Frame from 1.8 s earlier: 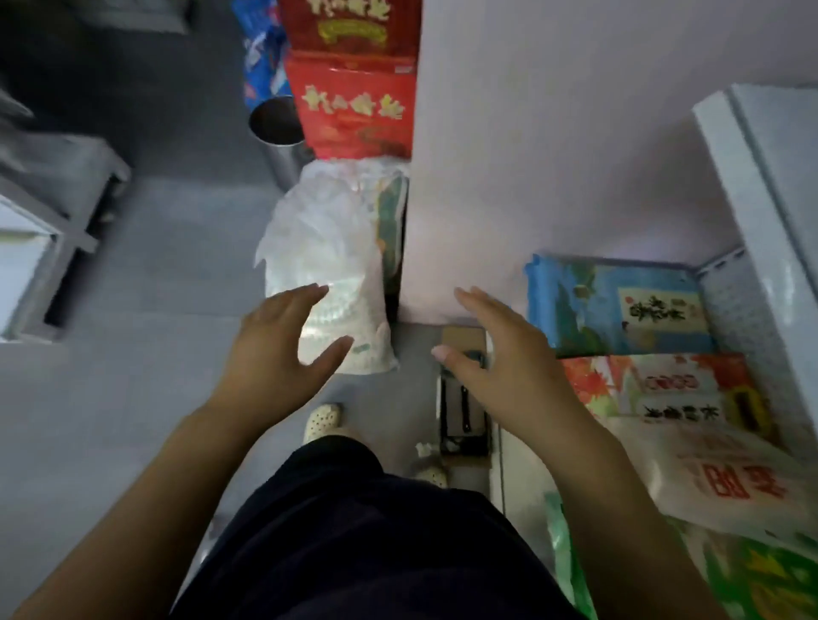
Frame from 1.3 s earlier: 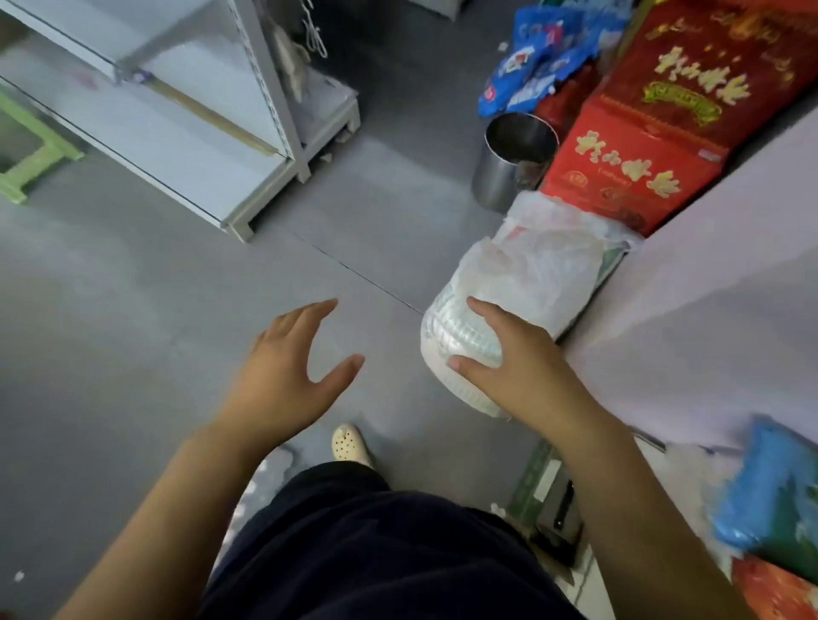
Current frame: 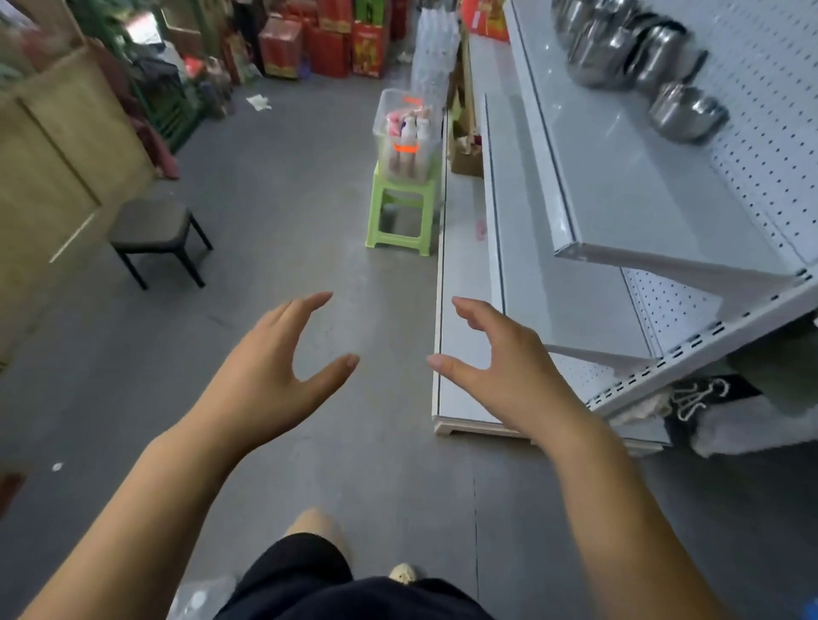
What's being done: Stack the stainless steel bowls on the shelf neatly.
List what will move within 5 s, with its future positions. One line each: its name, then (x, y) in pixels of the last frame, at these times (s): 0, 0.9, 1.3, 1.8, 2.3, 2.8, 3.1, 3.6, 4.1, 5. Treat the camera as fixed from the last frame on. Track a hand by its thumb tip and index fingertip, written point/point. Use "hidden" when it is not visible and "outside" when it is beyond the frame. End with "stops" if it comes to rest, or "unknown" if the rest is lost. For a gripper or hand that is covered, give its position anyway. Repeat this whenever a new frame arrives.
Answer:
deep stainless steel bowl: (602, 49) (602, 49) (602, 49) (602, 49) (601, 48) (611, 50) (592, 75) (597, 84) (583, 95) (592, 94)
deep stainless steel bowl: (688, 112) (688, 112) (688, 112) (688, 112) (684, 112) (698, 115) (697, 109) (672, 65) (621, 88) (630, 85)
left hand: (355, 358)/(330, 291) (401, 113)/(406, 85) (502, 68)/(508, 42) (576, 57)/(569, 22) (586, 55)/(588, 34) (572, 54)/(593, 36) (557, 72)/(587, 58) (567, 78)/(606, 55) (574, 72)/(606, 65) outside
right hand: (432, 356)/(452, 293) (425, 141)/(452, 124) (523, 88)/(552, 76) (604, 93)/(649, 90) (642, 100)/(676, 104) (661, 104)/(666, 111) (664, 99)/(667, 99) (629, 60)/(643, 56) (597, 76)/(619, 66) (588, 63)/(650, 60)

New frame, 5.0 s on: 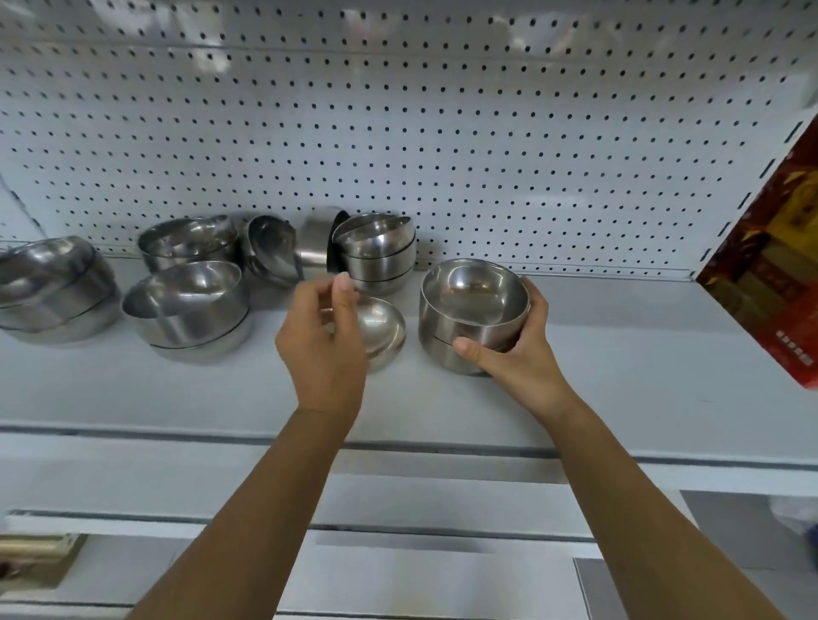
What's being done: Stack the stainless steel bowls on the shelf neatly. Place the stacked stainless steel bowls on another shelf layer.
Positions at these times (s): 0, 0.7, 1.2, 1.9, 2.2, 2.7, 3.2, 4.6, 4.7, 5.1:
deep stainless steel bowl: (465, 354) (457, 336) (456, 336) (456, 338) (454, 339) (455, 339) (451, 343) outside outside outside
deep stainless steel bowl: (473, 304) (464, 291) (464, 289) (464, 291) (464, 304) (460, 313) (457, 316) outside outside outside
deep stainless steel bowl: (322, 243) (322, 238) (326, 236) (400, 200) (436, 237) (468, 263) (464, 267) outside outside hidden
left hand: (343, 278)/(349, 286) (331, 252)/(303, 246) (339, 253)/(310, 248) (377, 210)/(354, 208) (403, 211)/(391, 232) (425, 246)/(415, 256) (415, 253)/(411, 266) outside outside unknown
right hand: (455, 346)/(510, 276) (447, 328)/(502, 270) (446, 328)/(502, 273) (451, 327)/(503, 274) (452, 327)/(501, 275) (453, 325)/(503, 278) (451, 328)/(502, 279) outside outside unknown

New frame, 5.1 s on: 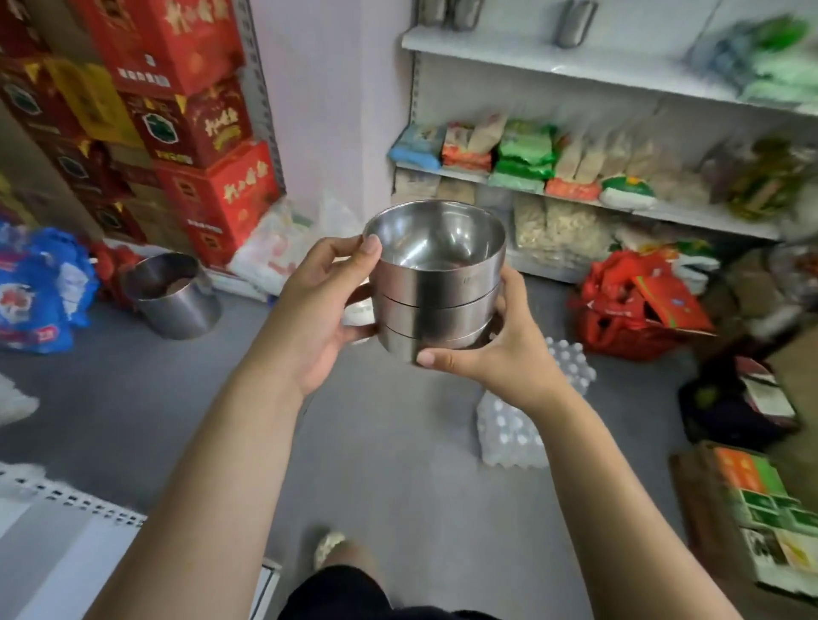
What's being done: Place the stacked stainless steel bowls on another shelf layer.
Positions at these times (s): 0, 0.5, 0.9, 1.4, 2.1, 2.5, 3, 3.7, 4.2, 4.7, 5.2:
deep stainless steel bowl: (432, 348) (503, 201) (512, 143) (558, 89) (557, 54) (577, 32) (612, 38) stops
deep stainless steel bowl: (435, 318) (512, 174) (522, 121) (566, 71) (563, 40) (583, 20) (617, 28) (617, 36) (612, 33) stops
deep stainless steel bowl: (436, 252) (528, 128) (540, 82) (580, 39) (575, 15) outside (627, 8) (624, 18) stops
left hand: (378, 242)/(377, 253) (496, 105)/(498, 121) (512, 68)/(516, 79) (554, 40)/(557, 36) (556, 17)/(558, 4) outside (609, 14)/(614, 4) (604, 25)/(608, 14) (601, 27)/(608, 5) (597, 27)/(596, 12) (559, 54)/(552, 47)
right hand: (421, 364)/(480, 256) (496, 214)/(555, 159) (507, 153)/(565, 113) (553, 95)/(595, 63) (551, 64)/(585, 43) (570, 40)/(608, 19) (605, 42)/(638, 24) (605, 46)/(628, 29) (603, 40)/(628, 27) (613, 43)/(624, 34) (577, 54)/(582, 42)

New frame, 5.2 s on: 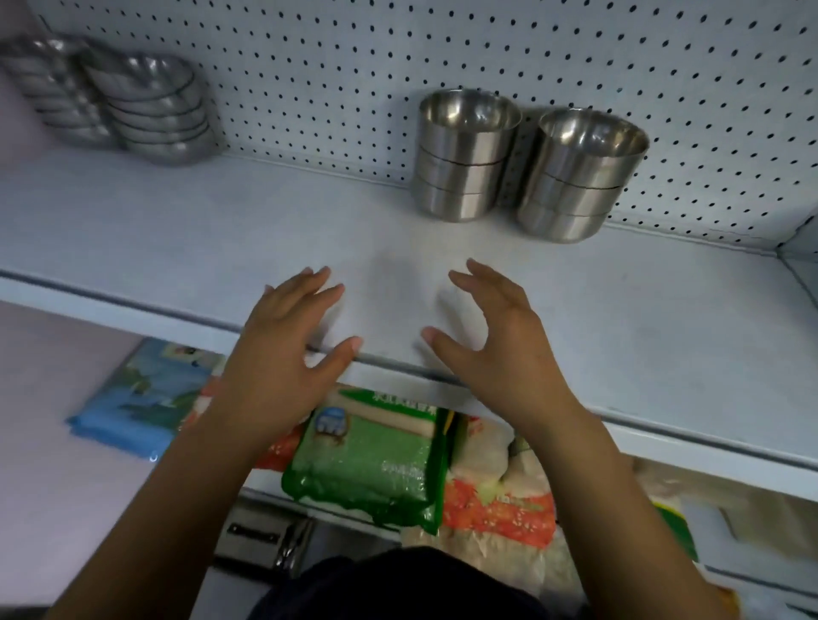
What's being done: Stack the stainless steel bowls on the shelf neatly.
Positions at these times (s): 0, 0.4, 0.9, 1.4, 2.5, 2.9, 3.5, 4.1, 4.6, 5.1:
left hand: (355, 342)/(343, 291) (83, 505)/(51, 459) outside unknown
right hand: (427, 332)/(452, 271) (174, 451)/(178, 369) outside unknown

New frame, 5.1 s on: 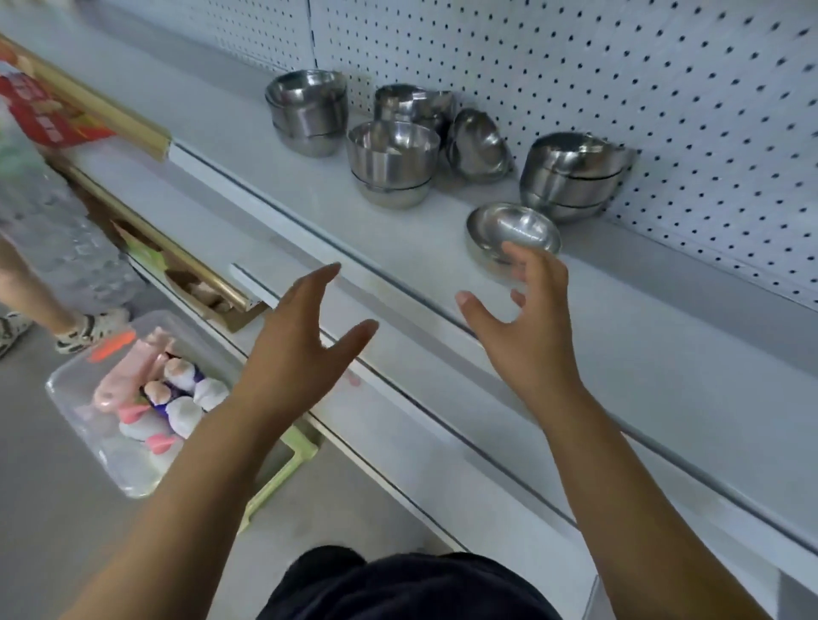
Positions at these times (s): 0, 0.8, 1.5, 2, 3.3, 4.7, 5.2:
shallow stainless steel bowl: (511, 235) (503, 228) (449, 209) (418, 218) (421, 211) (423, 226) (422, 227)
shallow stainless steel bowl: (479, 144) (479, 144) (479, 144) (479, 144) (460, 152) (440, 204) (440, 203)
shallow stainless steel bowl: (582, 155) (582, 155) (582, 155) (582, 155) (582, 155) (578, 155) (525, 122)
left hand: (375, 322)/(338, 262) (396, 193)/(354, 126) (361, 184)/(321, 124) (369, 219)/(376, 184) (400, 243)/(393, 173) (419, 228)/(415, 163) (420, 223)/(416, 161)
right hand: (460, 297)/(498, 248) (452, 228)/(536, 209) (404, 217)/(489, 188) (414, 206)/(465, 177) (469, 172)/(476, 164) (570, 157)/(589, 156) (518, 155)/(540, 142)

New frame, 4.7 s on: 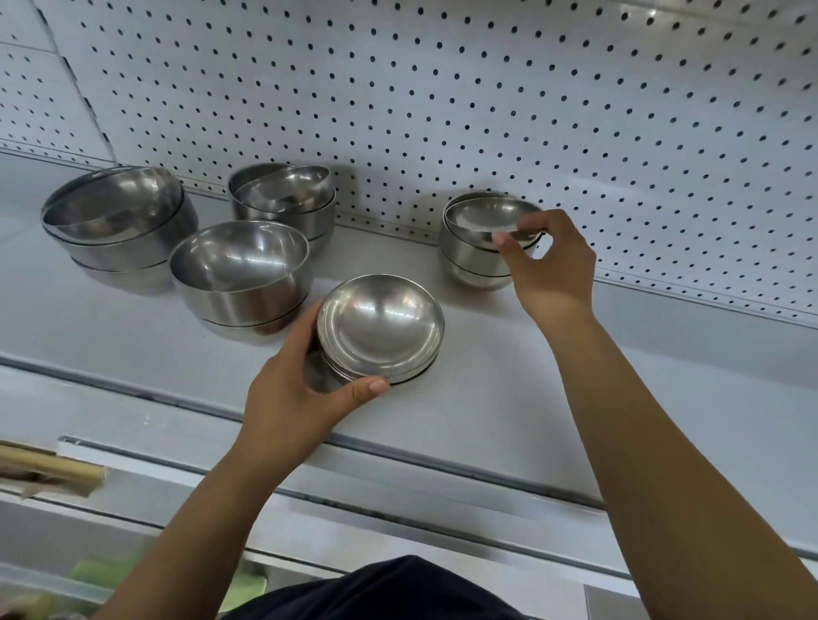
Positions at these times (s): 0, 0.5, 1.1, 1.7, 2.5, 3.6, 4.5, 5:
shallow stainless steel bowl: (380, 372) (379, 375) (379, 384) (381, 381) (473, 365) (506, 409) (517, 421) (515, 421)
shallow stainless steel bowl: (381, 326) (380, 325) (380, 368) (384, 365) (479, 342) (502, 387) (501, 396) (498, 399)
shallow stainless steel bowl: (495, 220) (449, 210) (380, 309) (383, 311) (492, 296) (510, 337) (511, 364) (508, 385)
deep stainless steel bowl: (240, 271) (240, 271) (240, 271) (240, 271) (331, 263) (400, 322) stops
shallow stainless steel bowl: (249, 329) (249, 329) (249, 329) (249, 329) (249, 329) (249, 329) (530, 308) (525, 332)
left hand: (385, 390)/(341, 295) (385, 384)/(344, 295) (371, 376)/(335, 310) (262, 309)/(186, 270) (355, 325)/(302, 294) (311, 327)/(251, 311) (521, 365)/(470, 337) (510, 373)/(481, 318)
right hand: (500, 232)/(517, 228) (469, 260)/(494, 245) (417, 358)/(427, 328) (352, 408)/(429, 274) (444, 380)/(534, 278) (477, 422)/(565, 313) (477, 437)/(555, 322) (477, 432)/(557, 321)

